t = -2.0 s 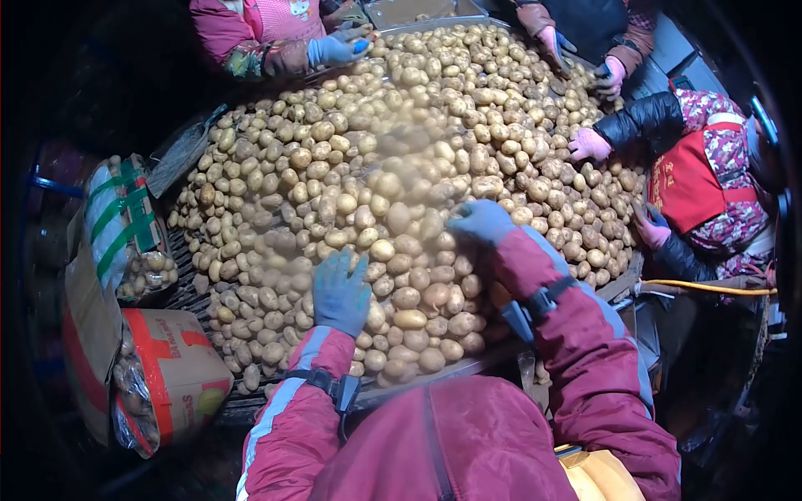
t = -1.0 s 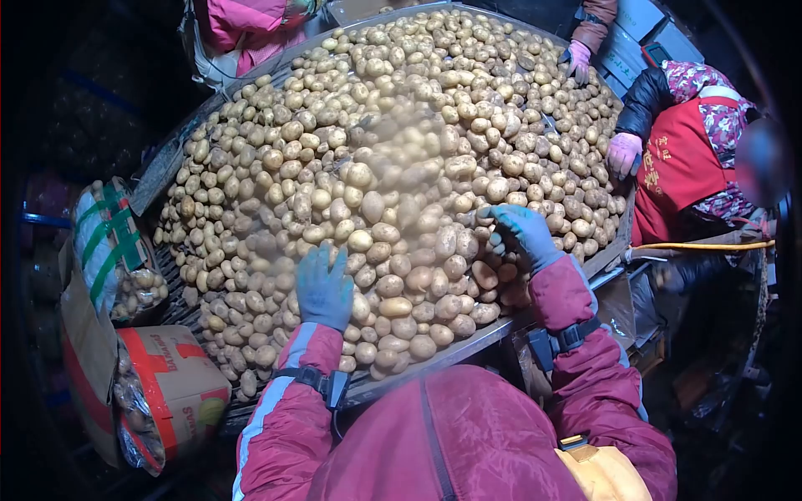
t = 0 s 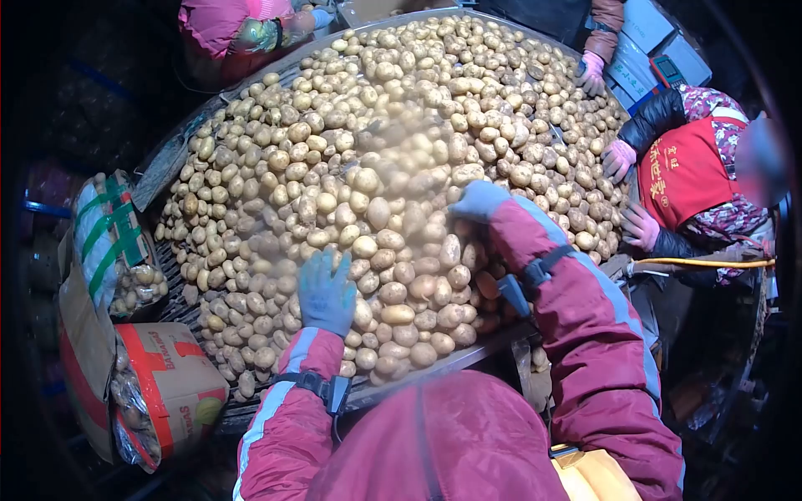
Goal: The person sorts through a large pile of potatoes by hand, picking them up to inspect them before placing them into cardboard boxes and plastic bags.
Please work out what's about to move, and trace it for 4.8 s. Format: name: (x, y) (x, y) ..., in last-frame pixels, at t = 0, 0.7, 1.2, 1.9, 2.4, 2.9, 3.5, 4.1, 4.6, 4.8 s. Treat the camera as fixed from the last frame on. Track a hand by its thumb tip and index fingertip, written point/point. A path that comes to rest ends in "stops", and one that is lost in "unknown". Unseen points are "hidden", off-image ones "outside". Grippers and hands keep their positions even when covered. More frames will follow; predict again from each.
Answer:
handful of small potatoes: hidden (390, 222) (474, 208) hidden hidden (517, 251) (535, 343) (568, 426) (600, 489) (603, 490)
left hand: (351, 286)/(346, 255) (351, 286)/(347, 253) (349, 286)/(346, 252) (350, 285)/(345, 252) (350, 285)/(346, 251) (350, 284)/(348, 255) (351, 285)/(356, 257) (346, 280)/(346, 254) (342, 270)/(338, 236) (358, 276)/(342, 245)
right hand: (451, 212)/(461, 206) (387, 208)/(374, 197) (471, 184)/(459, 182) (443, 191)/(438, 189) (440, 229)/(434, 212) (525, 207)/(490, 227) (553, 318)/(524, 318) (587, 417)/(576, 407) (616, 488)/(611, 480) (619, 489)/(613, 484)

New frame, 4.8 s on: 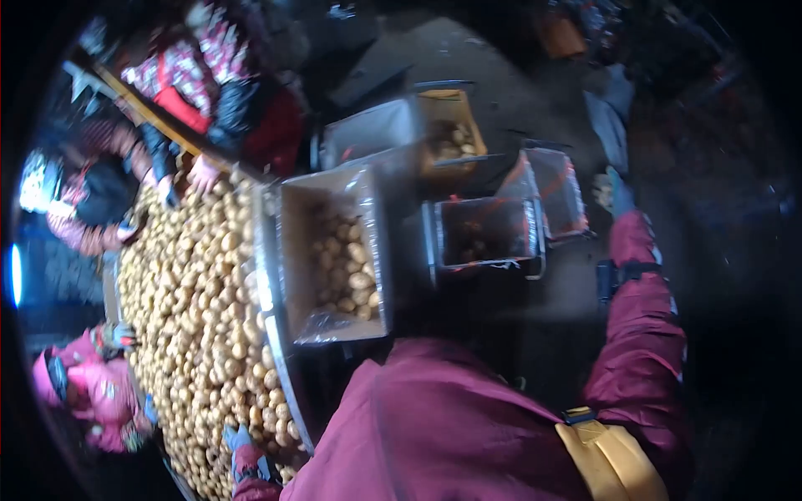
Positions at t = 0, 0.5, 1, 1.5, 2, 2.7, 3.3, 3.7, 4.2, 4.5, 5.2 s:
pale oblong potato: hidden hidden hidden hidden hidden (187, 342) (274, 293) (362, 247) hidden hidden hidden
left hand: (242, 421)/(225, 421) (255, 398)/(224, 393) (243, 367)/(211, 350) (205, 337)/(183, 322) (212, 346)/(196, 334) (175, 337)/(183, 325) (226, 329)/(237, 312) (249, 328)/(261, 310) (228, 343)/(239, 332) (207, 353)/(211, 345) (224, 335)/(220, 322)
right hand: (609, 168)/(600, 174) (424, 175)/(419, 193) (241, 342)/(251, 354) (219, 331)/(222, 335) (224, 308)/(229, 313) (227, 319)/(232, 325) (239, 328)/(248, 335) (364, 229)/(361, 238) (286, 271)/(284, 278) (257, 309)/(259, 316) (240, 322)/(244, 333)

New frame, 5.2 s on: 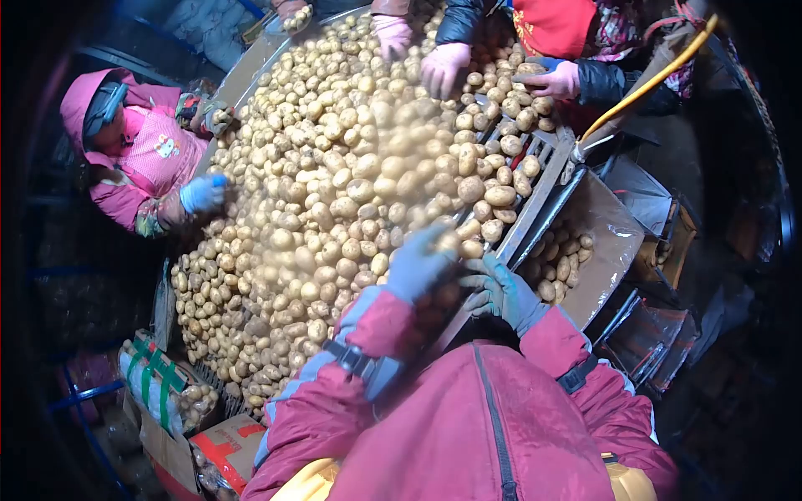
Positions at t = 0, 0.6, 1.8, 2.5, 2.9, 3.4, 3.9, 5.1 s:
large yellow potato: hidden hidden hidden hidden (475, 225) (617, 277) (632, 318) hidden
left hand: (453, 256)/(449, 232) (420, 250)/(416, 233) (346, 217)/(327, 196) (363, 221)/(345, 188) (372, 237)/(353, 200) (391, 265)/(374, 226) (399, 272)/(387, 230) (351, 297)/(324, 262)
right hand: (490, 264)/(468, 268) (459, 256)/(446, 252) (462, 176)/(467, 162) (446, 184)/(451, 158) (477, 207)/(464, 196) (639, 265)/(605, 250) (649, 313)/(629, 293) (513, 285)/(494, 278)

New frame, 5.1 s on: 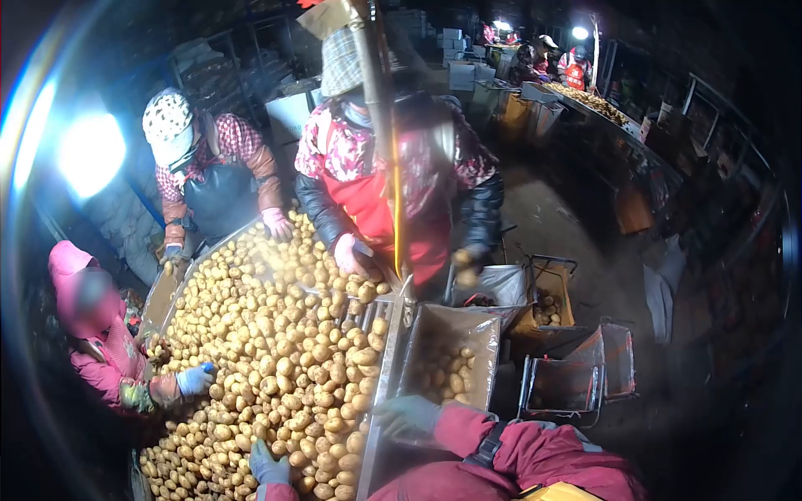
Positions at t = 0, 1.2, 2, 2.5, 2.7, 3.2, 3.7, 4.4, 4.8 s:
round pale potato: hidden hidden hidden (280, 434) (287, 433) (311, 439) (310, 439) (329, 433) (336, 438)
left hand: (287, 461)/(258, 438) (312, 416)/(291, 395) (278, 404)/(268, 394) (283, 436)/(278, 423) (281, 435)/(284, 426) (246, 444)/(226, 438) (263, 468)/(252, 456) (240, 453)/(228, 441) (306, 477)/(294, 464)
right hand: (386, 411)/(374, 412) (313, 400)/(313, 403) (325, 421)/(326, 424) (306, 419)/(305, 436) (294, 421)/(292, 436) (310, 436)/(305, 440) (294, 430)/(301, 444) (314, 423)/(310, 435) (325, 437)/(318, 441)

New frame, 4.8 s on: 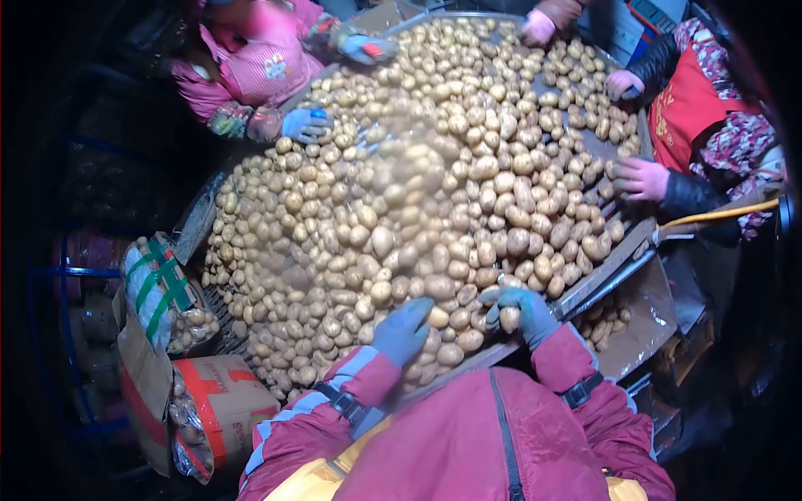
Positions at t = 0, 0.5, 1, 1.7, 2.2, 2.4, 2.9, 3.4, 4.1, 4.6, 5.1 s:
round pale potato: (510, 318) (516, 323) (518, 326) (561, 354) (649, 393) (676, 394) (647, 379) (603, 348) hidden hidden hidden
long yellow potato: (435, 316) (447, 309) (461, 300) (560, 311) (668, 370) (696, 378) hidden hidden hidden hidden hidden
left hand: (430, 326)/(430, 303) (443, 335)/(437, 320) (458, 288)/(463, 291) (553, 307)/(548, 300) (529, 293)/(539, 265) (504, 297)/(511, 263) (509, 298)/(507, 264) (512, 297)/(518, 263) (474, 311)/(473, 278) (422, 314)/(413, 281) (327, 300)/(306, 289)
right hand: (500, 308)/(485, 303) (502, 305)/(489, 302) (499, 318)/(486, 304) (562, 319)/(542, 319) (673, 371)/(658, 360) (697, 382)/(689, 371) (666, 363)/(648, 354) (601, 340)/(592, 330) outside outside outside

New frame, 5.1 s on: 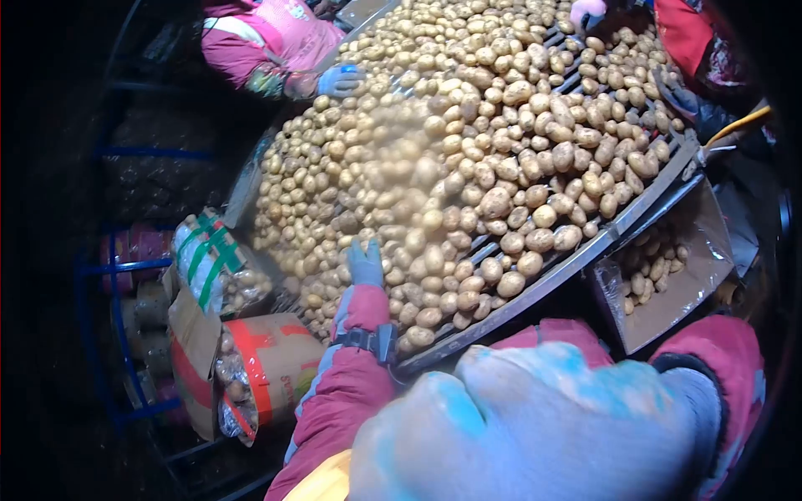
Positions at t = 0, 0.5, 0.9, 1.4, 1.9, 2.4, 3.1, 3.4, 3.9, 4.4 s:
pale oval potato: hidden hidden (493, 206) (491, 204) (493, 207) (559, 276) (683, 349) (694, 369) (690, 380) (693, 408)
tan oblong potato: hidden hidden hidden hidden (375, 177) (516, 232) (694, 319) (706, 345) (701, 360) (704, 393)
left hand: (377, 240)/(356, 232) (414, 192)/(384, 186) (388, 169)/(362, 151) (319, 147)/(310, 144) (385, 181)/(380, 160) (519, 255)/(518, 209) (561, 262)/(565, 226) (562, 259)/(564, 226) (568, 262)/(568, 228) (561, 258)/(564, 227)
right hand: (426, 461)/(418, 448) (492, 208)/(482, 220) (475, 182)/(469, 204) (475, 183)/(467, 202) (480, 180)/(466, 200) (537, 231)/(520, 257) (699, 319)/(688, 306) (715, 345)/(701, 331) (710, 359)/(698, 350) (712, 392)/(703, 388)

